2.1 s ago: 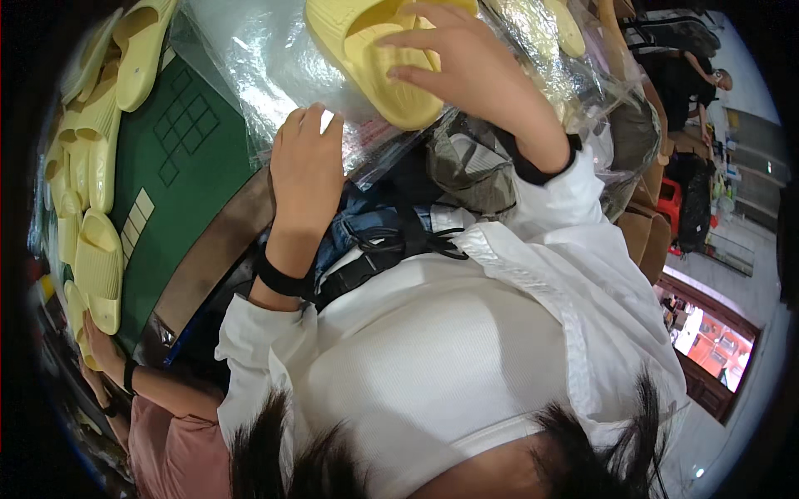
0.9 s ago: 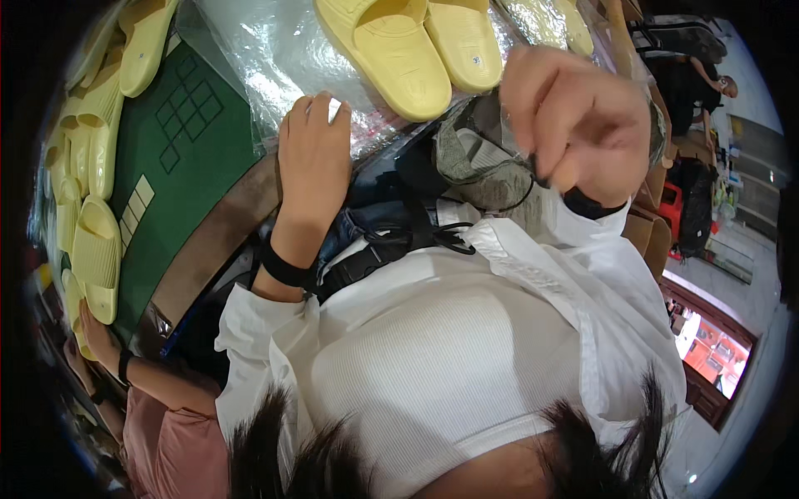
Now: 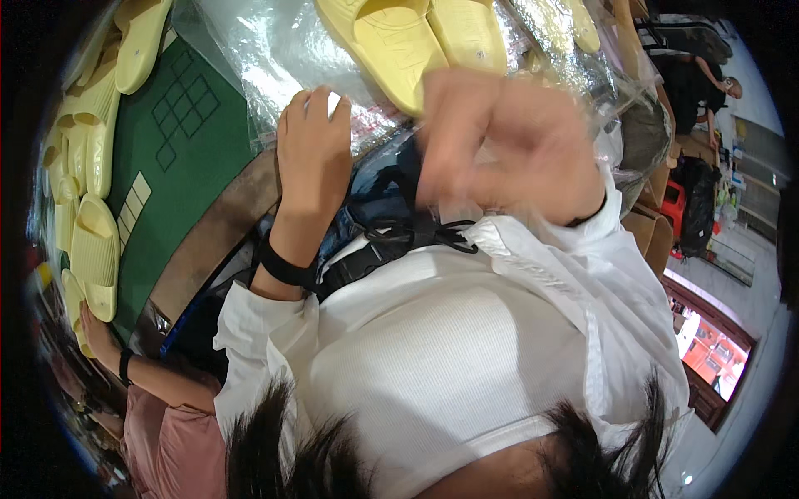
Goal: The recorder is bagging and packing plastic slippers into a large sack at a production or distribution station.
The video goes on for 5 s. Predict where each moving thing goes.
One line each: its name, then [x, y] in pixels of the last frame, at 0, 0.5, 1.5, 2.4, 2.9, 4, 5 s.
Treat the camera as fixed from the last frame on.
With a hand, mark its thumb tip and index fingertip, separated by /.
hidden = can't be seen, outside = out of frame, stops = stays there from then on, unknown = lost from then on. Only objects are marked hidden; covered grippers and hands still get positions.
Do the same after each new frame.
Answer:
pair of yellow slippers: [418, 37] [418, 37] [418, 12] [440, 86] [406, 33] outside outside
clear plastic bag: [297, 56] [306, 64] outside outside outside outside outside
left hand: [337, 127]/[343, 101] [345, 134]/[351, 103] [368, 113]/[359, 101] [316, 63]/[317, 36] [385, 103]/[411, 62] [394, 126]/[392, 99] [371, 133]/[369, 115]
right hand: [456, 197]/[445, 203] [503, 336]/[486, 353] [413, 4]/outside [466, 101]/[436, 70] [430, 76]/[425, 64] [410, 59]/[422, 11] [369, 103]/[377, 27]

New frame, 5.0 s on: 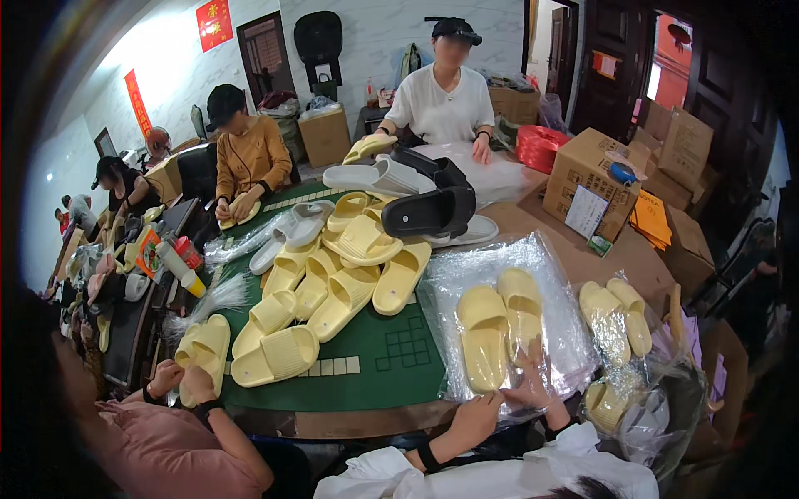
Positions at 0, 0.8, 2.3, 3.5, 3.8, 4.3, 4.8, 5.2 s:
pair of yellow slippers: [502, 327] [499, 319] [499, 318] [503, 324] [512, 323] [484, 333] [635, 304] [630, 325]
clear plastic bag: [502, 322] [500, 322] [501, 324] [503, 325] [511, 327] [484, 339] [630, 315] [626, 333]
left hand: [496, 410]/[499, 400] [497, 412]/[501, 401] [508, 378]/[516, 366] [523, 415]/[531, 399] [488, 405]/[492, 390] stops
right hand: [498, 393]/[517, 348] [520, 358]/[537, 340] [530, 392]/[522, 399] [523, 377]/[527, 359] [524, 370]/[527, 348] [511, 372]/[504, 353] [624, 339]/[626, 326] [625, 352]/[615, 340]

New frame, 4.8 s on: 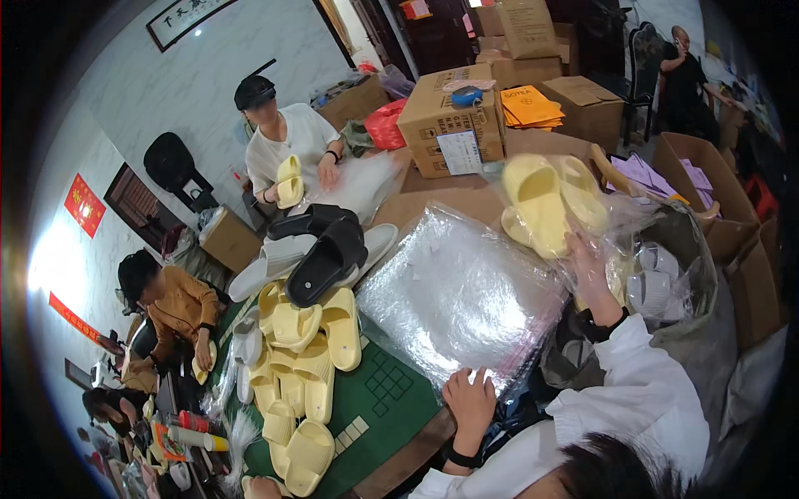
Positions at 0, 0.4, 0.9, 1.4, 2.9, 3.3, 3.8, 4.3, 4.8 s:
pair of yellow slippers: [554, 202] [570, 216] stops
clear plastic bag: [557, 215] [571, 226] [574, 220] stops
pair of yellow slippers: [296, 447] [296, 447] [296, 447] [296, 447] [324, 399] [472, 325] [459, 316] stops
clear plastic bag: [459, 297] [459, 297] [459, 297] [456, 301] [458, 297] [443, 277] [445, 298] [450, 294] [452, 296]
left hand: [488, 380]/[484, 368] [491, 378]/[485, 366] [492, 381]/[486, 369] [486, 379]/[480, 370] [344, 408]/[319, 405] [457, 326]/[438, 318] [507, 370]/[504, 364] [517, 383]/[509, 371] [516, 384]/[508, 374]
right hand: [568, 238]/[563, 224] [584, 242]/[567, 238] [493, 342]/[485, 344] [482, 363]/[469, 351] [481, 365]/[470, 349] [478, 373]/[464, 356] [504, 358]/[495, 353] [455, 332]/[448, 313] [457, 327]/[451, 304]

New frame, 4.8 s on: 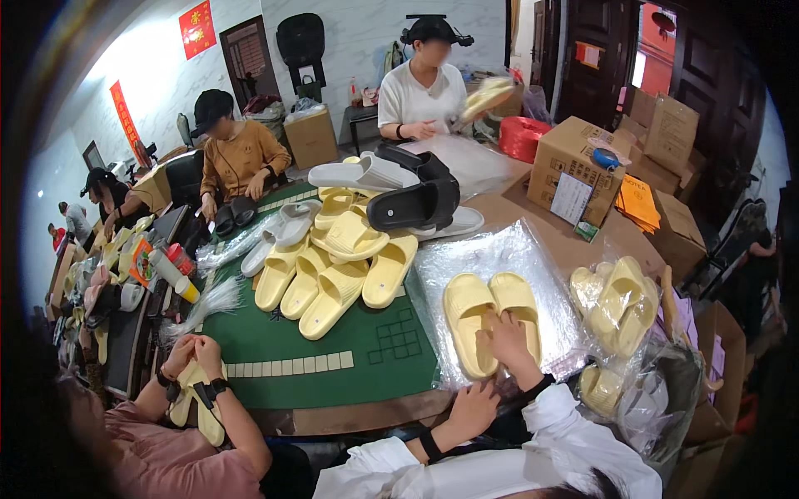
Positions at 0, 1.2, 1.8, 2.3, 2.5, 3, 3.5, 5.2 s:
pair of yellow slippers: [492, 323] [500, 381] [499, 386] [505, 387] [505, 399] [517, 380] [518, 358] [498, 327]
left hand: [493, 412]/[492, 399] [498, 400]/[503, 373] [485, 390]/[491, 370] [478, 394]/[481, 375] [475, 376]/[477, 362] [470, 358]/[471, 335] [486, 369]/[499, 339] [481, 393]/[489, 366]
right hand: [481, 334]/[488, 312] [523, 399]/[509, 377] [521, 405]/[508, 381] [534, 405]/[515, 388] [542, 418]/[520, 402] [536, 396]/[531, 385] [517, 384]/[521, 361] [528, 371]/[533, 344]

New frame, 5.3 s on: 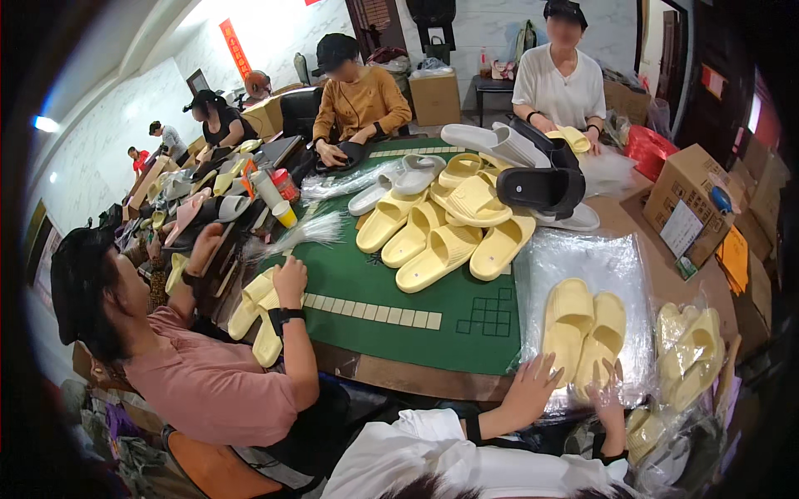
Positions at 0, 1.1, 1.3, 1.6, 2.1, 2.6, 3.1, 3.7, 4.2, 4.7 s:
pair of yellow slippers: [584, 333] [581, 322] [580, 314] [580, 314] [580, 314] [586, 316] [610, 322] [709, 343] [704, 351] [704, 351]
clear plastic bag: [586, 324] [584, 322] [585, 321] [583, 320] [604, 317] [611, 322] [626, 336] [707, 350] [701, 358] [701, 358]
left hand: [543, 393]/[562, 369] [548, 395]/[560, 383] [548, 393]/[562, 383] [550, 397]/[568, 387] [547, 391]/[561, 383] [555, 400]/[566, 391] [546, 391]/[543, 369] [539, 403]/[549, 384] stops
right hand: [588, 389]/[604, 362] [559, 397]/[564, 391] [559, 395]/[564, 377] [558, 397]/[565, 367] [540, 412]/[528, 418] [559, 374]/[548, 366] [594, 355]/[587, 354] [676, 375]/[678, 363] [668, 390]/[658, 363] [550, 371]/[559, 353]

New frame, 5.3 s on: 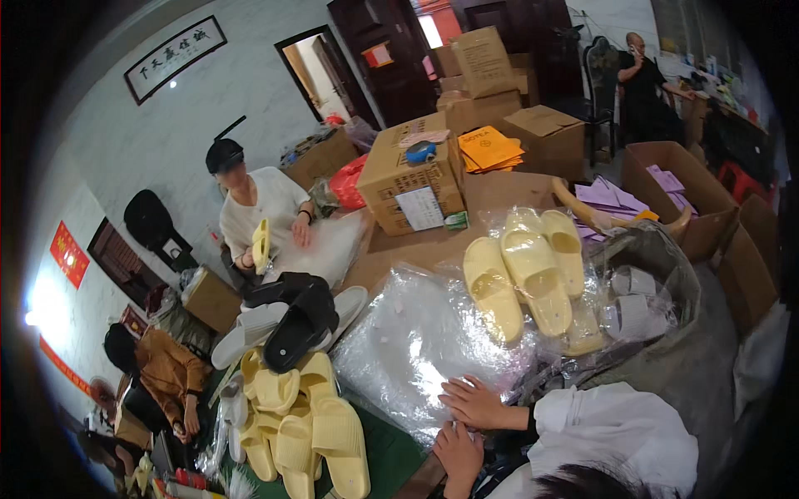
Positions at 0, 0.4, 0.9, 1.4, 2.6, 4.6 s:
pair of yellow slippers: [514, 282] [514, 282] [514, 282] [526, 275] [560, 245] hidden
clear plastic bag: [518, 289] [518, 289] [518, 289] [526, 281] [561, 263] hidden
right hand: [454, 410]/[444, 397] [450, 412]/[440, 395] [502, 321]/[521, 284] [546, 279]/[569, 251] [584, 289]/[592, 261] [468, 226]/[469, 244]

